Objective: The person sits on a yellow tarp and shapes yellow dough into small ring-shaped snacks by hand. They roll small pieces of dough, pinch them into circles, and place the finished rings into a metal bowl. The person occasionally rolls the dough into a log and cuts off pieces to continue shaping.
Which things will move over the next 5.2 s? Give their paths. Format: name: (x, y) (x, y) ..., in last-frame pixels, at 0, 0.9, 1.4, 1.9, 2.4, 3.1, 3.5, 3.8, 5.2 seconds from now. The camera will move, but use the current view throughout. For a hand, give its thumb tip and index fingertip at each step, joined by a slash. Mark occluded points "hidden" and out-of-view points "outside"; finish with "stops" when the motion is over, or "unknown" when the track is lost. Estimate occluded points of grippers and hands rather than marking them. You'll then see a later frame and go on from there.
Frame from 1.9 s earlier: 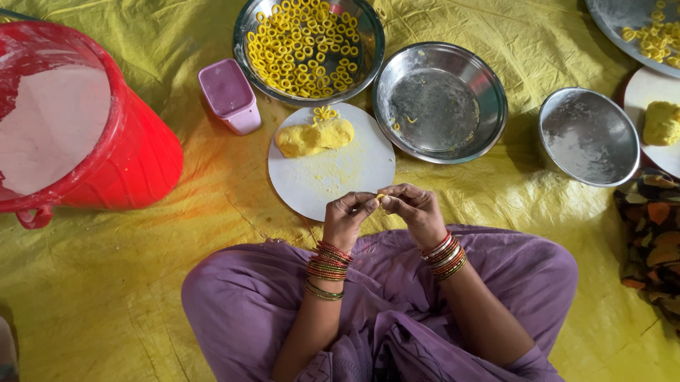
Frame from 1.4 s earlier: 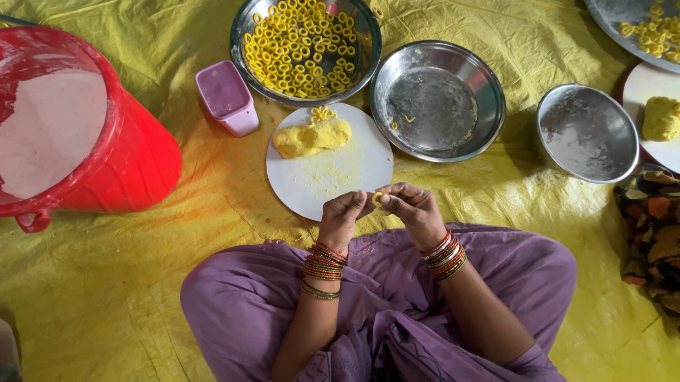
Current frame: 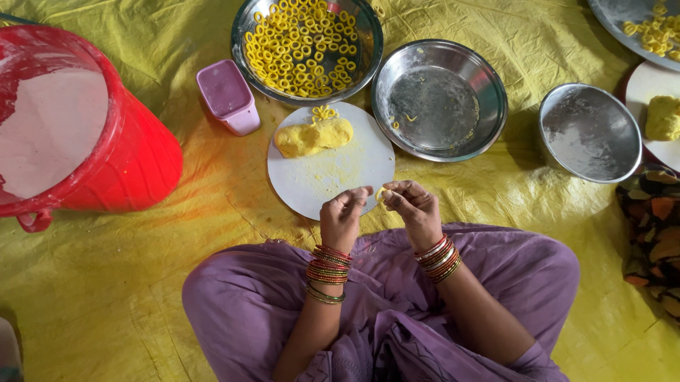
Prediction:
small piece of yellow dough: (381, 195) (379, 193) (367, 200) (374, 203) (381, 204) (374, 207) (370, 209) hidden (379, 190)
left hand: (363, 193)/(367, 191) (352, 188)/(365, 186) (364, 201)/(363, 182) (368, 199)/(373, 190) (372, 206)/(377, 204) (376, 217)/(378, 206) (371, 214)/(371, 209) (362, 224)/(363, 218) (379, 255)/(373, 256)
right hand: (391, 194)/(388, 188) (386, 199)/(384, 192) (372, 213)/(372, 190) (381, 203)/(377, 193) (389, 199)/(385, 201) (380, 207)/(378, 203) (374, 213)/(374, 202) (369, 214)/(365, 206) (387, 179)/(387, 181)

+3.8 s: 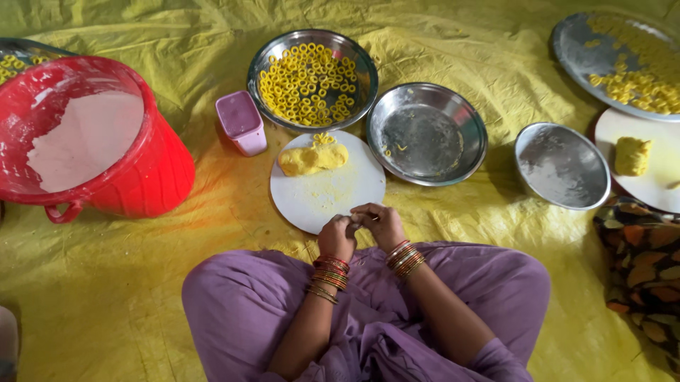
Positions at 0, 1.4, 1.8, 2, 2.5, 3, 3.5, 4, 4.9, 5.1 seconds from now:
small piece of yellow dough: hidden (364, 194) (355, 186) (347, 191) (353, 195) (354, 203) (356, 202) (358, 192) (349, 220) (345, 220)
left hand: (351, 229)/(352, 224) (367, 260)/(362, 263) (365, 252)/(353, 255) (348, 207)/(347, 215) (349, 200)/(356, 198) (360, 214)/(354, 211) (354, 207)/(356, 203) (354, 201)/(363, 203) (308, 194)/(362, 181) (311, 195)/(365, 182)
right hand: (357, 218)/(354, 211) (371, 185)/(371, 186) (359, 182)/(357, 182) (353, 186)/(349, 179) (355, 191)/(352, 190) (354, 199)/(351, 201) (357, 193)/(352, 197) (358, 196)/(353, 194) (346, 224)/(348, 216) (349, 219)/(355, 208)

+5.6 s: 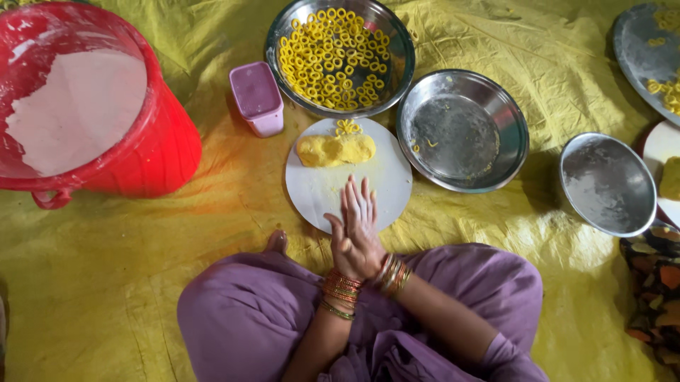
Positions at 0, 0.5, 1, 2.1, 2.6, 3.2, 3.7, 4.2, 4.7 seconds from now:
left hand: (327, 217)/(343, 186) (303, 224)/(323, 192) (300, 225)/(321, 199) (281, 240)/(306, 198) (292, 227)/(304, 203) (311, 214)/(368, 196) (311, 229)/(329, 205) (332, 225)/(375, 209) (350, 205)/(357, 184)
right hand: (335, 239)/(351, 186) (301, 239)/(314, 195) (295, 234)/(316, 175) (267, 291)/(283, 222) (285, 233)/(308, 177) (342, 175)/(350, 142) (288, 283)/(306, 220) (333, 201)/(350, 157) (370, 229)/(370, 210)

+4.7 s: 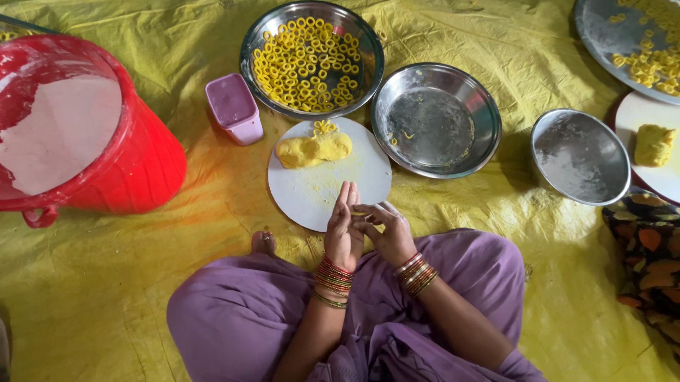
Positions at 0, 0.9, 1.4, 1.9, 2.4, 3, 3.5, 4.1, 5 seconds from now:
left hand: (339, 203)/(346, 183) (358, 210)/(361, 203) (354, 202)/(353, 218) (345, 200)/(356, 201) (365, 213)/(365, 206) (346, 212)/(350, 209) (351, 206)/(357, 211) (349, 202)/(362, 205) (355, 203)/(355, 219)
right hand: (361, 225)/(360, 208) (379, 206)/(373, 202) (366, 212)/(363, 200) (366, 206)/(367, 205) (367, 205)/(371, 218) (361, 219)/(359, 201) (366, 211)/(365, 203) (370, 202)/(380, 213) (373, 206)/(365, 205)

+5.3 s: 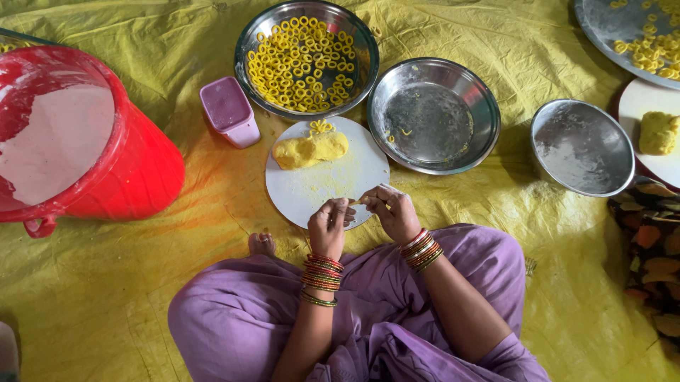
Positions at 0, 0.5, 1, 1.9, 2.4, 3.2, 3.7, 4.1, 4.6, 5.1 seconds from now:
left hand: (344, 200)/(350, 205) (342, 197)/(343, 212) (329, 196)/(342, 200) (361, 210)/(362, 205) (345, 208)/(348, 194) (335, 203)/(338, 185) (357, 206)/(356, 204) (347, 203)/(349, 201) (344, 202)/(345, 204) (349, 204)/(351, 203)
right hand: (374, 198)/(365, 199) (364, 207)/(359, 193) (360, 208)/(360, 200) (366, 198)/(373, 211) (362, 206)/(359, 195) (358, 209)/(357, 203) (368, 200)/(371, 211) (359, 211)/(360, 197) (356, 214)/(359, 199) (367, 207)/(363, 207)

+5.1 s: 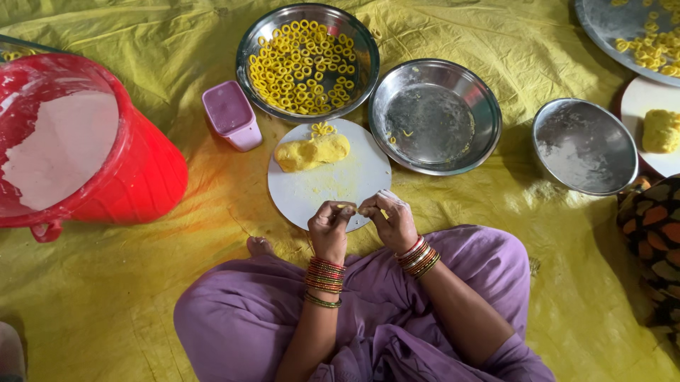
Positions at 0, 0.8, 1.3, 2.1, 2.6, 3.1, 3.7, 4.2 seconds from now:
small piece of yellow dough: (355, 208) (349, 207) (363, 216) (367, 216) (367, 215) (347, 205) stops
left hand: (350, 205)/(353, 205) (351, 204)/(356, 212) (368, 219)/(376, 218) (366, 221)/(374, 224) (369, 224)/(370, 220) (352, 209)/(355, 207) (350, 210)/(348, 210) (351, 208)/(357, 203)
right hand: (368, 208)/(364, 208) (373, 188)/(362, 205) (367, 209)/(361, 213) (368, 206)/(363, 215) (371, 206)/(370, 210) (362, 209)/(352, 200) (358, 214)/(354, 217) (360, 214)/(356, 216)

